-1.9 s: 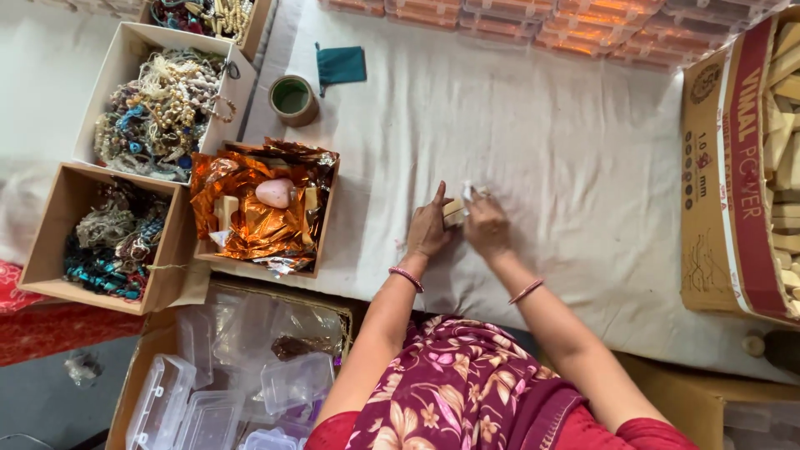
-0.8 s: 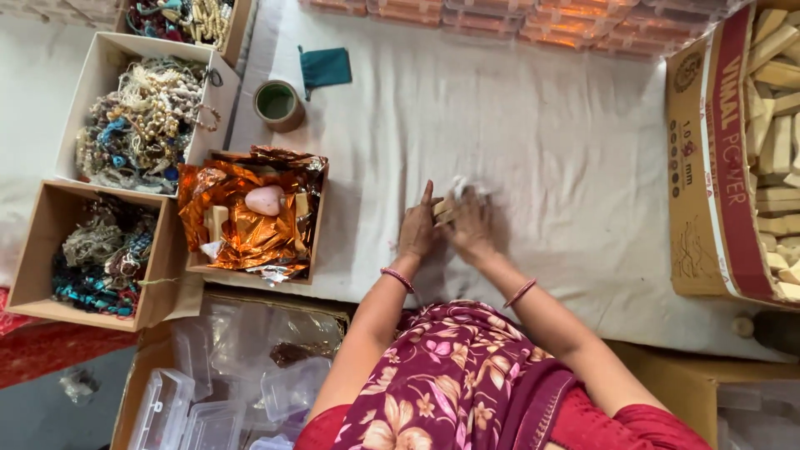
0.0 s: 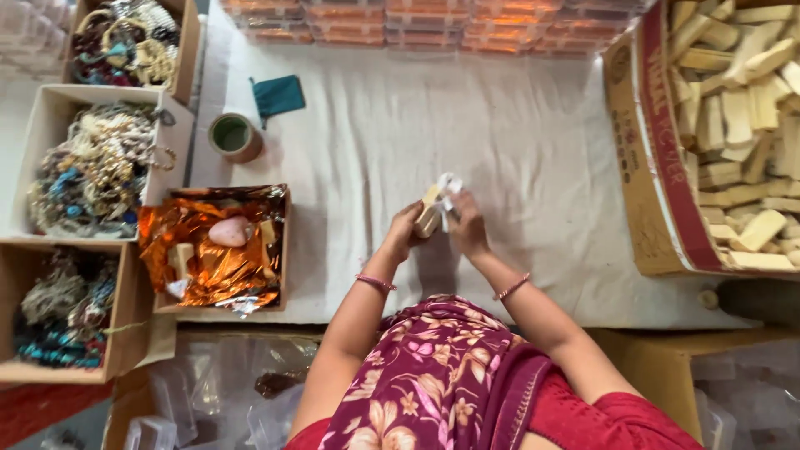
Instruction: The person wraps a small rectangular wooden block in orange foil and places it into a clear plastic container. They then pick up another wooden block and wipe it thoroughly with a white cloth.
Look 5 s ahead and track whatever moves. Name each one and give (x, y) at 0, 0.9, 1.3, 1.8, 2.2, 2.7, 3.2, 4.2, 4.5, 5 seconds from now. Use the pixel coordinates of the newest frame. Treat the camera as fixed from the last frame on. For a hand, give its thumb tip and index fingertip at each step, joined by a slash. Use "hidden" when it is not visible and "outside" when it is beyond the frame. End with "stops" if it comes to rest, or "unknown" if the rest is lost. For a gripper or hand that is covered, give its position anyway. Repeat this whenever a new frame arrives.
white cloth: (449, 194) (428, 196) (425, 199) (450, 190) (447, 198) (464, 208) (429, 220) (444, 190) stops
small wooden block: (428, 200) (417, 224) (421, 221) (427, 216) (426, 219) (437, 208) (447, 202) (433, 227) (433, 222) (421, 207)
small wooden block: (428, 221) (422, 233) (426, 230) (432, 225) (433, 227) (439, 219) (457, 208) (439, 236) (439, 229) (426, 216)
left hand: (422, 205)/(426, 202) (415, 216)/(423, 216) (425, 228)/(419, 207) (431, 233)/(405, 197) (434, 234)/(408, 196) (432, 232)/(409, 195) (427, 212)/(439, 214) (432, 209)/(441, 213) (428, 215)/(436, 217) (424, 225)/(404, 193)
right hand: (447, 209)/(446, 192) (434, 218)/(427, 195) (422, 225)/(426, 195) (438, 215)/(445, 186) (446, 215)/(448, 193) (477, 213)/(462, 204) (441, 240)/(431, 220) (433, 215)/(444, 183) (445, 208)/(444, 187) (428, 219)/(435, 184)

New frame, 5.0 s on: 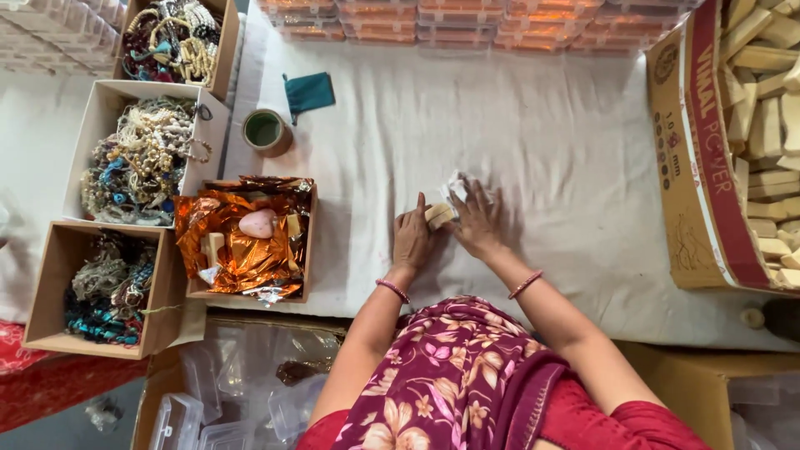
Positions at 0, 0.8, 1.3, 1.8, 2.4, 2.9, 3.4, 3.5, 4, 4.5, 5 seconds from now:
white cloth: (459, 189) (484, 201) (517, 201) (518, 198) (447, 223) (455, 218) (471, 250) (474, 250) (448, 208) (447, 205) (448, 200)
small wooden block: (436, 211) (449, 205) (445, 217) (454, 211) hidden hidden (457, 201) (456, 203) (456, 195) stops
small wooden block: (441, 220) (452, 216) (451, 224) (459, 221) hidden hidden (466, 215) (466, 216) hidden hidden hidden
left hand: (439, 229)/(419, 197) (441, 232)/(431, 196) (330, 261)/(322, 251) (443, 251)/(433, 218) (439, 203)/(450, 208) (437, 212)/(445, 221) (444, 211)/(452, 217) (444, 209)/(451, 218) (440, 209)/(447, 213) (447, 236)/(422, 195) (424, 228)/(413, 189)
right hand: (443, 223)/(451, 188) (497, 214)/(490, 206) (457, 222)/(457, 200) (507, 215)/(517, 198) (455, 225)/(453, 197) (451, 211)/(452, 182) (481, 243)/(470, 234) (484, 231)/(474, 222) (449, 222)/(446, 195) (455, 221)/(442, 205) (450, 226)/(443, 221)

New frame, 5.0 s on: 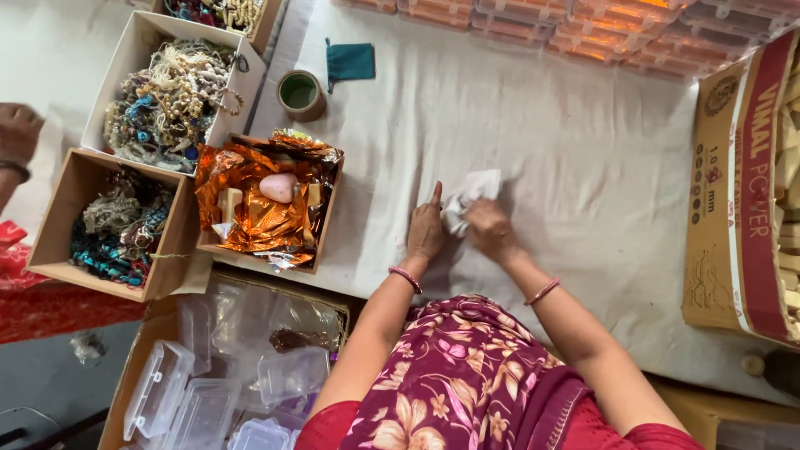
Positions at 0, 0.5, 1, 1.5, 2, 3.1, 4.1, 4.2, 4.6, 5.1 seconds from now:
white cloth: (470, 196) (443, 207) (444, 204) (459, 208) (467, 207) (475, 207) (465, 197) (460, 198) (455, 198) (472, 189)
small wooden block: (479, 188) (478, 193) (477, 198) (476, 196) hidden (455, 209) (445, 217) (451, 214) (473, 201) (462, 207)
small wooden block: hidden hidden hidden (482, 205) hidden (458, 217) (450, 225) (456, 221) (480, 209) (468, 215)
left hand: (438, 220)/(434, 179) (447, 217)/(433, 181) (458, 232)/(444, 206) (446, 226)/(437, 181) (452, 232)/(441, 185) (445, 228)/(442, 191) (453, 234)/(445, 188) (450, 233)/(443, 186) (443, 232)/(441, 184) (450, 215)/(441, 173)
right hand: (468, 223)/(461, 216) (463, 220)/(457, 207) (463, 223)/(454, 213) (465, 233)/(448, 222) (471, 232)/(457, 209) (489, 217)/(477, 197) (467, 206)/(468, 202) (455, 223)/(450, 218) (451, 222)/(446, 214) (471, 217)/(461, 206)

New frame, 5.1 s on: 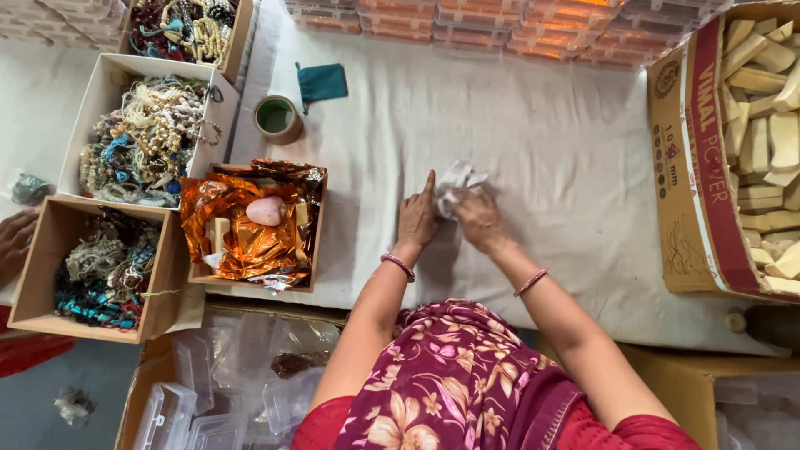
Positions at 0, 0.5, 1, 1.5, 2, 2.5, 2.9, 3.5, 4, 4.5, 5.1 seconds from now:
white cloth: (459, 184) (465, 188) (459, 190) (462, 185) (474, 183) (497, 196) (484, 189) (491, 207) (488, 174) (441, 213) (455, 184)
small wooden block: (451, 201) (440, 207) (440, 207) (440, 207) (454, 206) (462, 201) (462, 199) (462, 192) (459, 191) (464, 182) (440, 196)
small wooden block: (458, 209) (446, 217) (446, 217) (446, 217) (465, 222) (465, 221) (459, 222) (459, 215) (462, 200) (473, 189) (443, 205)
left hand: (440, 211)/(428, 171) (404, 302)/(406, 263) outside outside (445, 233)/(444, 184) (451, 217)/(452, 210) (449, 216)/(450, 199) (451, 204)/(454, 197) (449, 219)/(448, 183) (446, 205)/(422, 167) (451, 212)/(424, 168)
right hand: (461, 210)/(451, 201) (463, 217)/(461, 205) (457, 221)/(456, 208) (480, 200)/(471, 190) (492, 199)/(487, 188) (522, 189)/(518, 192) (474, 226)/(473, 206) (476, 218)/(479, 199) (483, 179)/(490, 170) (437, 199)/(431, 193) (463, 189)/(464, 173)

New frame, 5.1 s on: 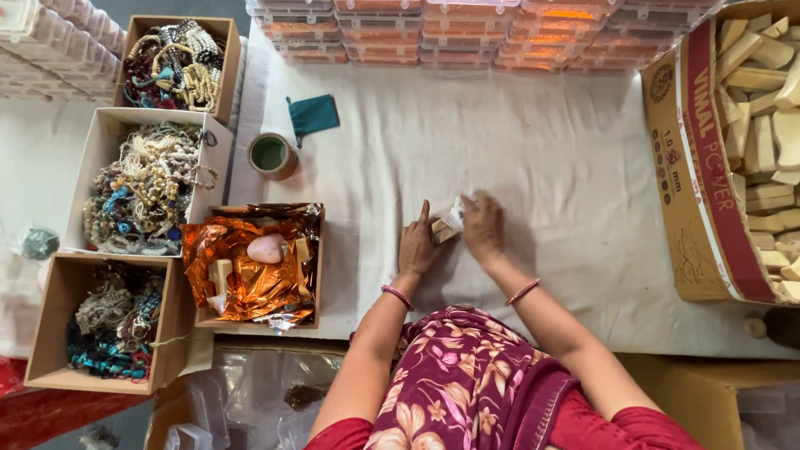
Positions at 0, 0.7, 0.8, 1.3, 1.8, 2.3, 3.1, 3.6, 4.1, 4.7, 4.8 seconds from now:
white cloth: (455, 212) (462, 209) (470, 207) (497, 199) (452, 227) (448, 231) (460, 216) (444, 236) (457, 217) (455, 224) (469, 210)
small wooden block: (440, 226) (444, 225) (445, 225) (465, 210) (443, 240) (444, 241) (445, 242) (467, 217) (445, 243) (446, 244) (455, 233)
small wooden block: (444, 235) (447, 235) (446, 236) (469, 219) (448, 247) (448, 249) (450, 251) (476, 223) (451, 251) (452, 254) (461, 242)
left hand: (453, 240)/(422, 200) (450, 240)/(423, 201) (444, 243)/(425, 202) (462, 238)/(458, 204) (442, 225)/(452, 230) (443, 233)/(456, 235) (444, 228)/(456, 236) (440, 225)/(457, 226) (421, 219)/(456, 229) (432, 220)/(447, 231) (445, 226)/(460, 233)
right hand: (463, 217)/(462, 201) (457, 229)/(447, 216) (450, 229)/(460, 205) (498, 201)/(501, 191) (448, 250)/(455, 215) (445, 261)/(446, 226) (443, 240)/(461, 205) (436, 274)/(437, 232) (446, 237)/(459, 204) (456, 242)/(454, 214) (471, 212)/(476, 198)

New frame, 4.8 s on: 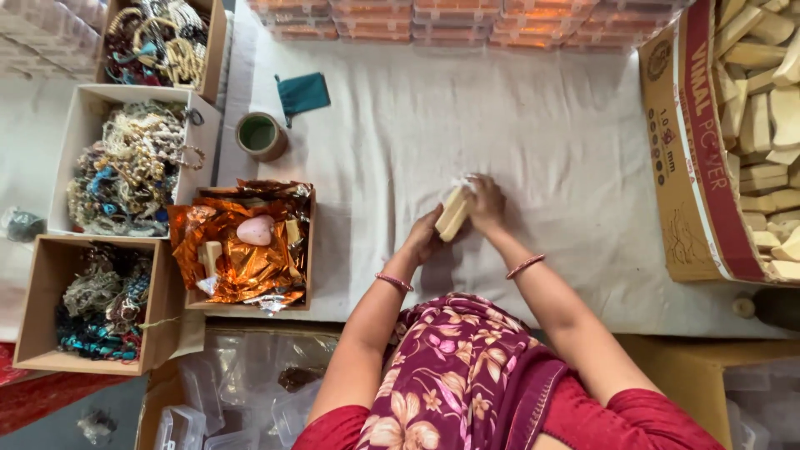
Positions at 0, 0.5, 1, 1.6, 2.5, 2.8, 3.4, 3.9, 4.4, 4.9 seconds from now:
white cloth: (462, 186) (458, 193) (453, 192) (454, 200) (481, 196) (461, 195) (470, 202) (501, 242) (547, 208) (519, 217)
small wooden block: (449, 210) (437, 210) hidden hidden (447, 194) (441, 197) (454, 205) (455, 190) stops
small wooden block: (455, 219) (439, 220) hidden hidden hidden (520, 190) (520, 190) (524, 190) (515, 238) hidden
left hand: (439, 203)/(455, 210) (440, 231)/(424, 186) (439, 231)/(425, 190) (429, 229)/(426, 191) (439, 209)/(434, 189) (430, 207)/(433, 201) (441, 207)/(443, 204) (509, 204)/(517, 176) (513, 230)/(515, 231) (506, 222)/(512, 219)
right hand: (465, 188)/(470, 174) (437, 226)/(445, 192) (438, 236)/(442, 198) (432, 253)/(438, 210) (487, 207)/(476, 197) (478, 208)/(458, 196) (463, 224)/(462, 207) (517, 251)/(511, 241) (530, 224)/(544, 207) (524, 226)/(525, 211)

